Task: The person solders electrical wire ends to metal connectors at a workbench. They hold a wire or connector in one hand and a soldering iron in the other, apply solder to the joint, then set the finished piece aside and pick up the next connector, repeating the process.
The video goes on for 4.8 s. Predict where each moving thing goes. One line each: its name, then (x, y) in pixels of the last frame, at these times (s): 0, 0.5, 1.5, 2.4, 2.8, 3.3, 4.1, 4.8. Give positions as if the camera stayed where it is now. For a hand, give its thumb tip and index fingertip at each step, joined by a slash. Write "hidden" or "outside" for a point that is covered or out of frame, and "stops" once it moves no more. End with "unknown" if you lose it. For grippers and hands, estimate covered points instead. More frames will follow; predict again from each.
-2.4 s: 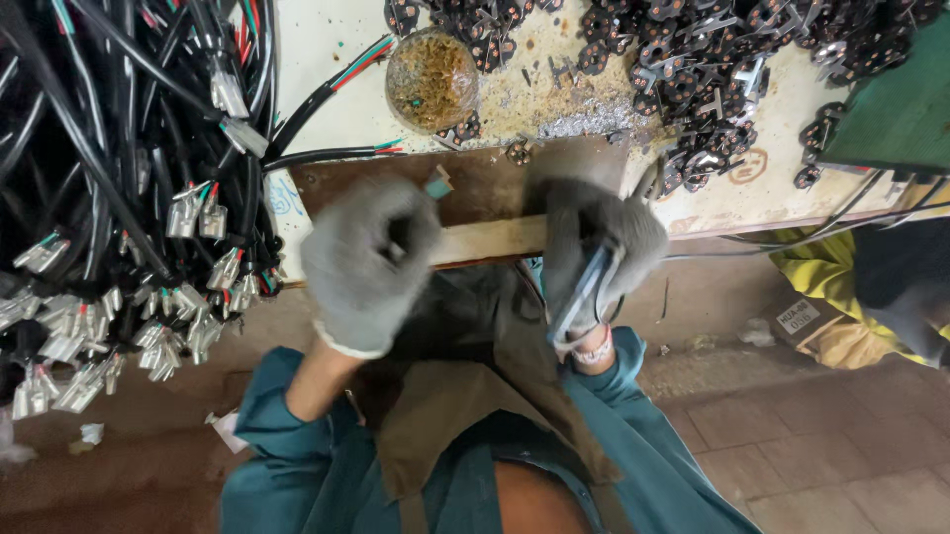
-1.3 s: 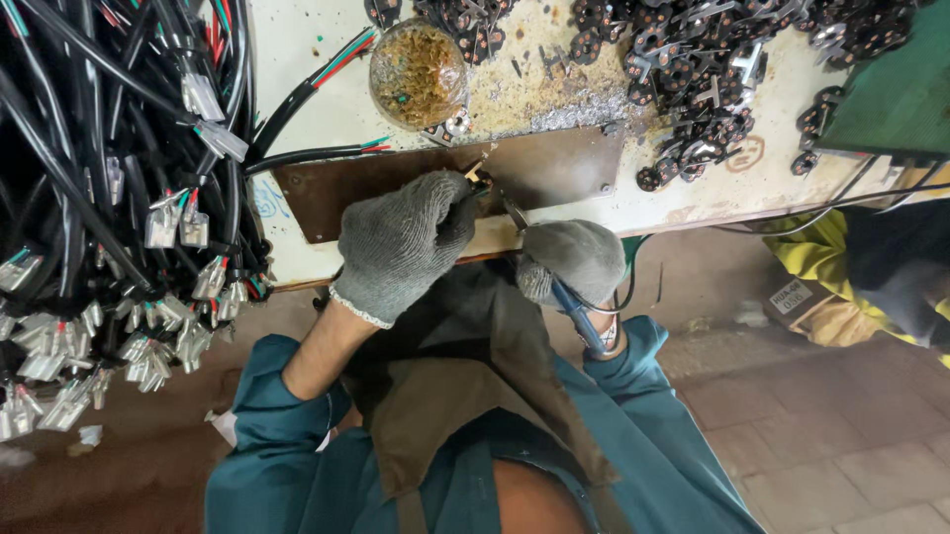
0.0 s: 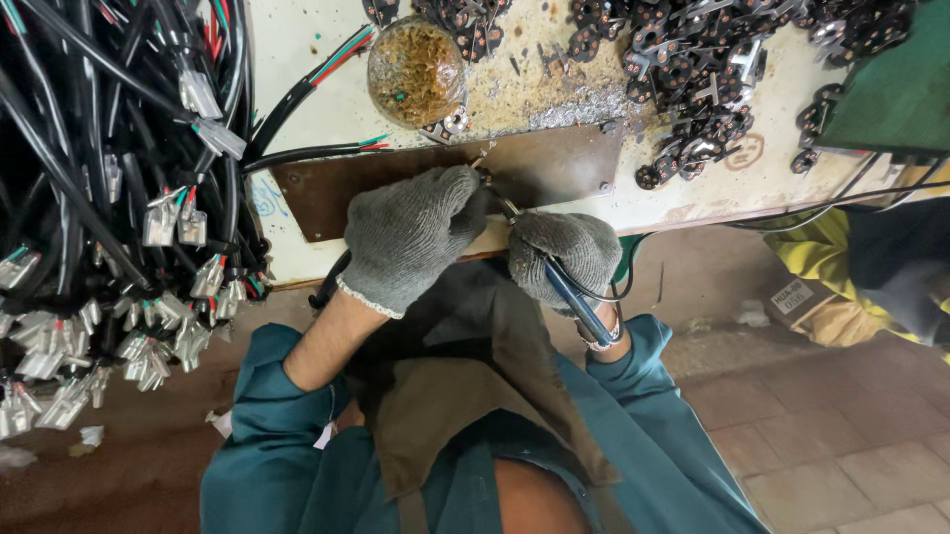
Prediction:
blue-handled soldering iron: (546, 264) (540, 274) (650, 273) (555, 254) (545, 275) (541, 273) (556, 245) (547, 233)
black cable with red and green wires: (332, 279) (332, 280) (318, 279) (334, 282) (458, 188) (455, 212) (440, 229) (444, 212)
round black metal connector: (481, 174) (479, 178) (467, 189) (476, 183) (472, 175) (459, 192) (450, 186) (453, 167)
left hand: (475, 202)/(466, 179) (474, 214)/(463, 190) (460, 207)/(456, 193) (478, 208)/(454, 196) (471, 196)/(458, 184) (454, 237)/(455, 228) (458, 242)/(456, 231) (457, 219)/(451, 208)
right hand: (520, 243)/(521, 227) (509, 252)/(508, 246) (597, 240)/(617, 228) (508, 213)/(513, 212) (490, 247)/(494, 236) (482, 228)/(492, 207) (477, 236)/(492, 209) (490, 221)/(526, 187)

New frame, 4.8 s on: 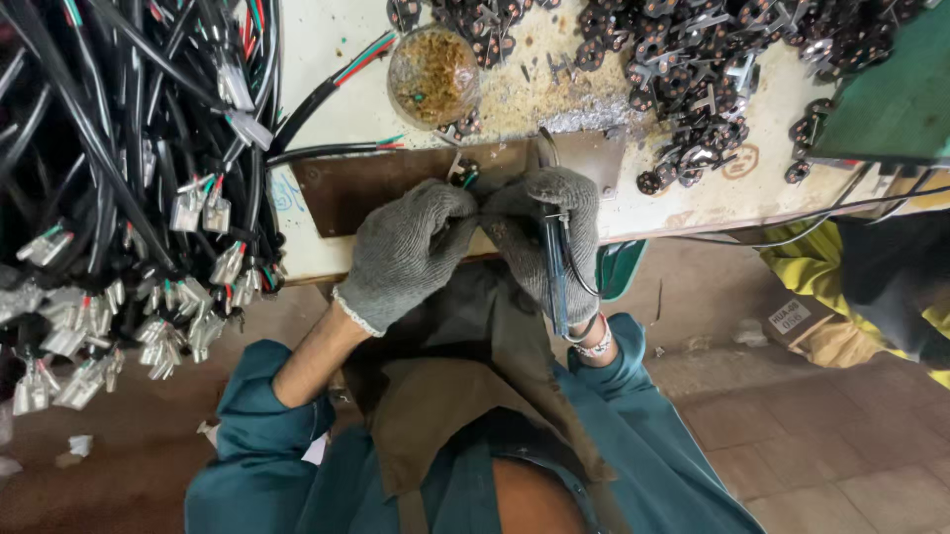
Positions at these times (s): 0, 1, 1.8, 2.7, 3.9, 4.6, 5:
blue-handled soldering iron: (552, 237) (600, 242) (527, 248) (540, 238) (545, 275) (535, 286) (530, 286)
black cable with red and green wires: (453, 215) (368, 74) (464, 232) (465, 214) hidden hidden hidden
round black metal connector: (463, 172) (348, 43) (475, 196) (492, 191) stops
left hand: (465, 222)/(460, 211) (408, 117)/(396, 113) (465, 238)/(459, 221) (472, 207)/(466, 190) (476, 210)/(473, 198) (477, 223)/(473, 202) (477, 225)/(472, 205)
right hand: (496, 226)/(533, 191) (548, 198)/(563, 188) (492, 238)/(511, 214) (484, 224)/(516, 199) (517, 261)/(519, 240) (511, 271)/(512, 252) (515, 273)/(509, 258)

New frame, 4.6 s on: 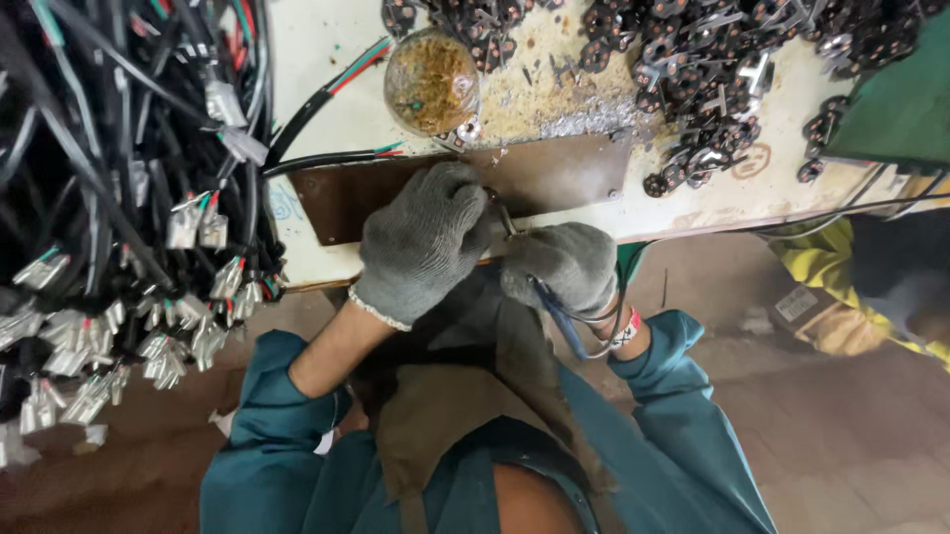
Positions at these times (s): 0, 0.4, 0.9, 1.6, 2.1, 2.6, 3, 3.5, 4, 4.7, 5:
blue-handled soldering iron: (539, 285) (534, 285) (612, 281) (680, 201) (555, 254) (635, 306) (592, 251) (595, 235) (591, 236) (635, 255) (632, 291)
black cable with red and green wires: hidden hidden (428, 222) (431, 220) (434, 218) (431, 222) (481, 222) (446, 251) hidden hidden hidden
round black metal connector: (490, 196) (488, 197) (446, 197) (450, 194) (452, 193) (452, 193) (491, 208) (514, 215) hidden hidden hidden
black cable with red and green wires: hidden hidden hidden hidden hidden hidden hidden hidden hidden (503, 260) (455, 227)
left hand: (479, 224)/(475, 204) (479, 227)/(474, 207) (444, 204)/(436, 197) (447, 208)/(439, 204) (444, 206)/(439, 203) (450, 205)/(443, 202) (483, 224)/(472, 215) (407, 266)/(403, 238) (158, 190)/(71, 128) (460, 307)/(468, 299) (450, 247)/(452, 238)
right hand: (514, 269)/(515, 251) (518, 271)/(512, 257) (585, 241)/(589, 227) (655, 128)/(704, 116) (535, 227)/(531, 202) (595, 236)/(613, 219) (558, 226)/(569, 214) (550, 191)/(581, 192) (549, 189)/(586, 190) (555, 230)/(569, 221) (536, 230)/(559, 208)

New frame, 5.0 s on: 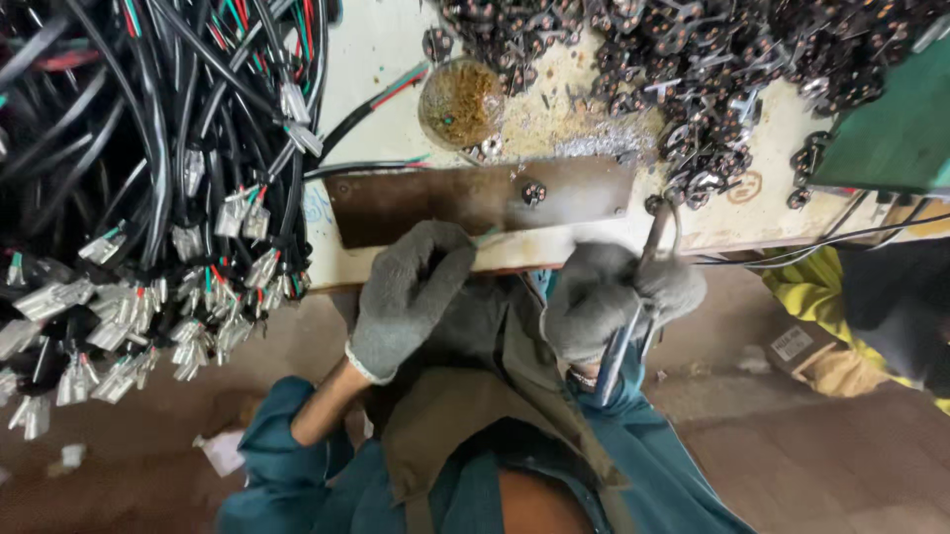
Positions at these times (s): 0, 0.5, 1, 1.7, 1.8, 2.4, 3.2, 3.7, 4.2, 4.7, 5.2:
blue-handled soldering iron: (637, 304) (574, 271) (572, 277) (570, 256) (574, 260) (574, 274) (550, 299) (557, 290) (547, 300) (549, 299) (645, 285)
black cable with red and green wires: (472, 242) (483, 267) (481, 269) (442, 137) (448, 136) (469, 228) (363, 298) (360, 296) (361, 296) (361, 293) (353, 300)
round black metal connector: (533, 191) (533, 191) (533, 191) (530, 194) (526, 205) (501, 206) (501, 208) (505, 208) (504, 211) stops
left hand: (467, 260)/(468, 252) (480, 282)/(472, 272) (470, 277)/(471, 264) (454, 126)/(441, 127) (470, 120)/(453, 121) (482, 227)/(480, 213) (495, 231)/(487, 215) (497, 227)/(490, 210) (494, 231)/(492, 211) (495, 241)/(493, 212) (487, 231)/(484, 217)
right hand: (547, 247)/(569, 226) (495, 281)/(537, 229) (496, 286)/(518, 259) (528, 222)/(553, 218) (523, 230)/(545, 214) (520, 269)/(548, 238) (524, 280)/(529, 263) (532, 275)/(533, 257) (521, 281)/(528, 270) (523, 285)/(529, 268) (599, 280)/(604, 262)

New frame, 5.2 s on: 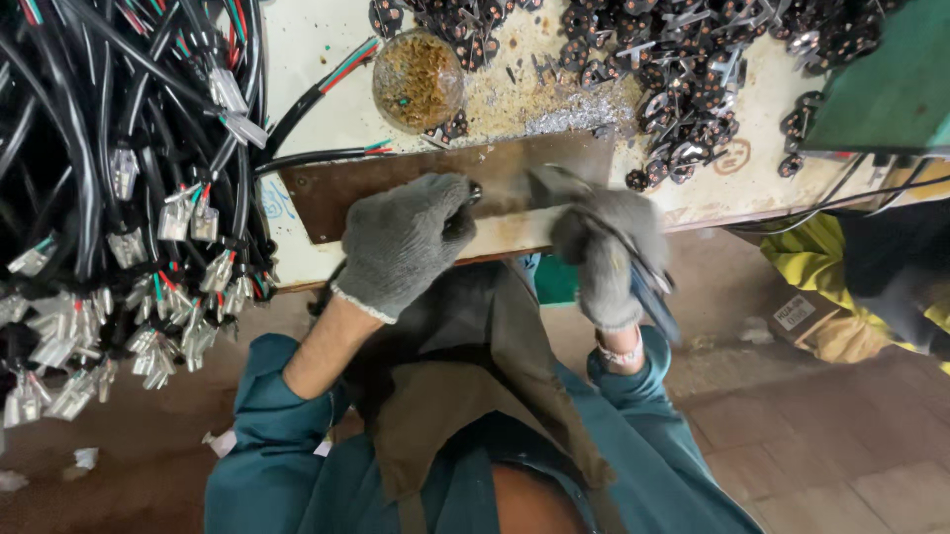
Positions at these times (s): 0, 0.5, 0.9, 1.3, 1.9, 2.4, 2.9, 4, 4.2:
blue-handled soldering iron: (629, 264) (578, 279) (566, 236) (503, 290) (555, 252) (560, 256) (566, 249) (591, 248) (585, 251)
black cable with red and green wires: (327, 294) (327, 280) (327, 281) (457, 207) (443, 209) (458, 208) (462, 229) (367, 69) (358, 81)
round black metal connector: (472, 191) (474, 198) (474, 206) (472, 190) (448, 177) (458, 183) (473, 198) (342, 20) (343, 46)
left hand: (463, 215)/(460, 200) (467, 207)/(458, 209) (471, 227)/(458, 213) (465, 207)/(450, 206) (458, 233)/(452, 219) (462, 246)/(463, 224) (466, 244)/(462, 234) (383, 99)/(375, 96) (408, 121)/(392, 111)
right hand: (582, 261)/(587, 242) (536, 244)/(552, 228) (508, 210)/(531, 194) (478, 258)/(486, 241) (501, 230)/(526, 206) (484, 242)/(522, 211) (494, 242)/(535, 209) (537, 208)/(557, 212) (534, 209)/(540, 211)

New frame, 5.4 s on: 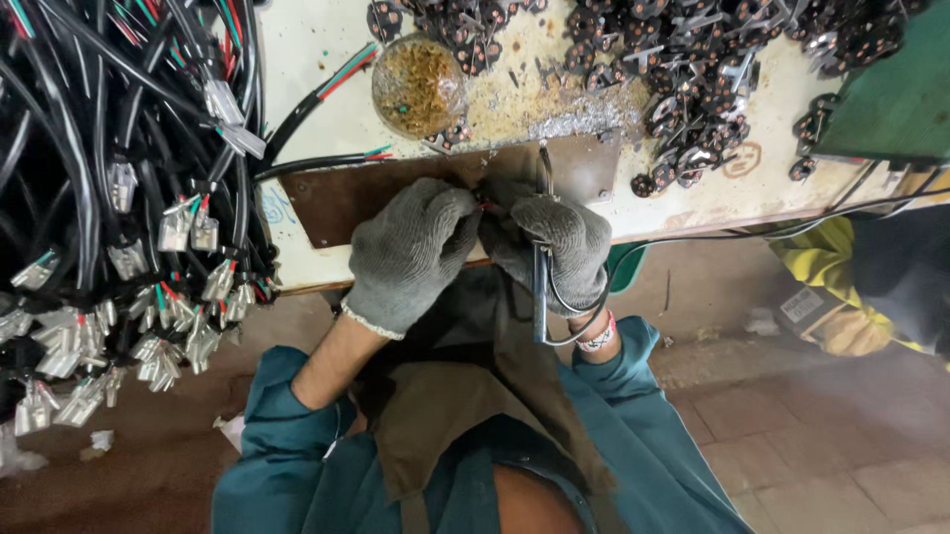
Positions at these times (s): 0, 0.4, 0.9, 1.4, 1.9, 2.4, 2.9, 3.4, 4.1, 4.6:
blue-handled soldering iron: (542, 252) (551, 257) (545, 281) (545, 276) (538, 287) (537, 288) (683, 317) (592, 232) (525, 247) (608, 310)
black cable with red and green wires: (472, 215) (473, 211) (345, 303) hidden hidden hidden hidden hidden hidden (311, 307)
round black metal connector: (485, 194) (482, 194) (485, 196) (484, 194) (487, 200) (483, 200) (474, 203) (447, 203) (449, 193) (455, 195)
left hand: (472, 217)/(465, 201) (473, 214)/(468, 192) (478, 225)/(471, 207) (479, 221)/(474, 210) (480, 228)/(471, 218) (483, 230)/(471, 217) (464, 218)/(458, 203) (441, 213)/(431, 212) (442, 207)/(429, 209) (448, 205)/(441, 206)
right hand: (485, 238)/(519, 212) (512, 254)/(531, 220) (518, 260)/(522, 244) (519, 258)/(522, 242) (517, 274)/(510, 258) (512, 279)/(510, 259) (645, 284)/(632, 234) (574, 155)/(572, 164) (506, 214)/(491, 187) (535, 225)/(558, 203)

